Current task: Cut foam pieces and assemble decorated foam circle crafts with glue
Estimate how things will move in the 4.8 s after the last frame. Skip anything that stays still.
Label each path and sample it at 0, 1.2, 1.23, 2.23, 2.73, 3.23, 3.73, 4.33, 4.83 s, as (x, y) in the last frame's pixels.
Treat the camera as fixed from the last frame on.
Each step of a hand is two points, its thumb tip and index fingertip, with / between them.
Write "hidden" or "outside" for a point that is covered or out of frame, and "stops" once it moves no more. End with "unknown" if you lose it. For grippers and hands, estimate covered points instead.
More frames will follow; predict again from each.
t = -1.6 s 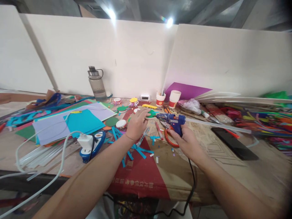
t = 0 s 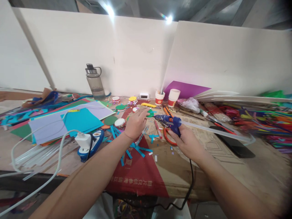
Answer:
blue hot glue gun: (172, 122) hidden hidden (196, 128) stops
green and white foam disc with strips: (150, 114) (147, 113) (147, 113) (145, 111) (146, 113) (148, 114) (148, 114) (156, 120) (156, 123)
small blue foam strip: (152, 139) (152, 139) (152, 139) (152, 139) (152, 139) hidden hidden (163, 121) (160, 121)
left hand: (144, 117)/(152, 110) (145, 117)/(148, 112) (145, 117)/(148, 112) (144, 115)/(147, 111) (142, 117)/(147, 112) (145, 118)/(149, 113) (146, 118)/(149, 113) (152, 122)/(155, 121) (153, 124)/(157, 123)

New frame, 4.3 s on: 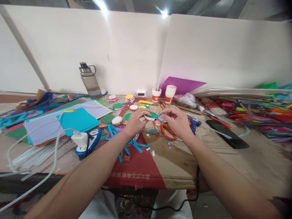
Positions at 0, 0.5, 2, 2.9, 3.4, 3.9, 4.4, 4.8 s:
small blue foam strip: (159, 117) (156, 116) (161, 111) stops
left hand: (148, 119)/(151, 117) (149, 120)/(153, 119) (155, 117)/(152, 111) (153, 116)/(151, 116) (153, 116)/(150, 117) (154, 116)/(148, 112) stops
right hand: (162, 115)/(162, 115) (158, 118)/(157, 118) (155, 119)/(158, 116) (156, 118)/(158, 119) stops

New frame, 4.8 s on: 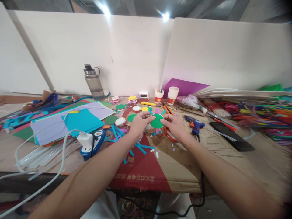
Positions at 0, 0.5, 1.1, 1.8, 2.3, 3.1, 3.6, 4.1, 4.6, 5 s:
blue hot glue gun: (196, 123) (196, 123) (196, 123) (196, 123) (196, 123) (196, 123) (193, 122) (191, 120) (191, 106) (188, 109)
green and white foam disc with strips: (157, 121) (157, 121) (157, 121) (157, 119) (155, 118) (146, 110) (148, 109) (150, 112) (154, 116) (153, 115)
small blue foam strip: (164, 113) (164, 113) (164, 113) (162, 110) (161, 108) (148, 100) (149, 99) (152, 107) (155, 117) (158, 125)
left hand: (157, 117)/(151, 114) (157, 117)/(151, 114) (157, 115)/(155, 116) (159, 118)/(156, 116) (159, 119)/(156, 117) (147, 111)/(143, 109) (149, 112)/(146, 108) (152, 115)/(147, 111) (154, 120)/(152, 116) (151, 118)/(151, 117)
right hand: (159, 120)/(161, 121) (160, 120)/(160, 121) (160, 120)/(161, 121) (161, 120)/(163, 123) (161, 119)/(160, 121) (164, 119)/(163, 121) (185, 116)/(187, 117) (193, 125)/(198, 119) (185, 115)/(187, 113) (182, 120)/(182, 116)

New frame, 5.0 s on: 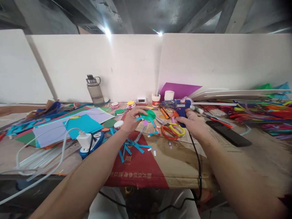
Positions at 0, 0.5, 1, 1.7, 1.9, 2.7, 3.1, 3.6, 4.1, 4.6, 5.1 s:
blue hot glue gun: (180, 106) (176, 110) (175, 110) (175, 111) (176, 111) (177, 111) (177, 111) (194, 110) (194, 117) (194, 123) (194, 123)
green and white foam disc with strips: (149, 115) (148, 115) (148, 115) (148, 116) (149, 116) (149, 116) (150, 117) (145, 112) (144, 107) (145, 108) (146, 109)
left hand: (147, 117)/(147, 116) (146, 116)/(146, 115) (146, 116)/(146, 116) (147, 117)/(147, 116) (147, 117)/(147, 116) (149, 117)/(147, 116) (149, 118)/(148, 116) (147, 113)/(145, 111) (145, 111)/(142, 106) (147, 111)/(140, 112) (148, 113)/(142, 113)
right hand: (176, 118)/(177, 115) (173, 120)/(173, 117) (172, 120)/(174, 118) (171, 120)/(176, 119) (171, 119)/(176, 119) (173, 120)/(172, 115) (173, 120)/(171, 114) (189, 115)/(188, 116) unknown

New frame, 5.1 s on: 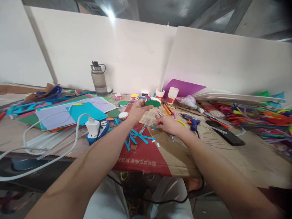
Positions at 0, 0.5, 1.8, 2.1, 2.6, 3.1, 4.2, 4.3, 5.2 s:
green and white foam disc with strips: (153, 103) (154, 104) (153, 103) (156, 108) (157, 112) (158, 115) (156, 112) (156, 112) (156, 104)
small blue foam strip: hidden hidden (159, 118) (171, 109) (172, 104) (174, 106) (170, 110) (170, 111) (168, 106)
left hand: (155, 106)/(149, 106) (155, 108)/(149, 106) (154, 107)/(151, 104) (157, 111)/(154, 106) (159, 114)/(157, 111) (158, 115)/(157, 114) (158, 115)/(155, 111) (159, 115)/(155, 111) (158, 110)/(157, 108)
right hand: (158, 127)/(157, 129) (159, 128)/(158, 129) (163, 120)/(163, 123) (171, 111)/(173, 114) (174, 104)/(173, 105) (172, 107)/(173, 108) (167, 114)/(165, 112) (167, 114)/(165, 112) (166, 112)/(164, 103)

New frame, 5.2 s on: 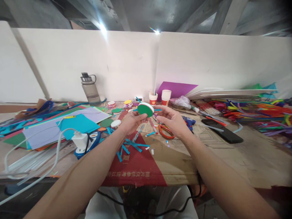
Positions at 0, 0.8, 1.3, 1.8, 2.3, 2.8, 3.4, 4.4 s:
right hand: (156, 118)/(153, 108) (156, 116)/(154, 113) (157, 115)/(155, 112) (156, 115)/(155, 113) (161, 106)/(157, 112) (167, 102)/(159, 108) (165, 104)/(160, 109) (167, 107)/(169, 109)

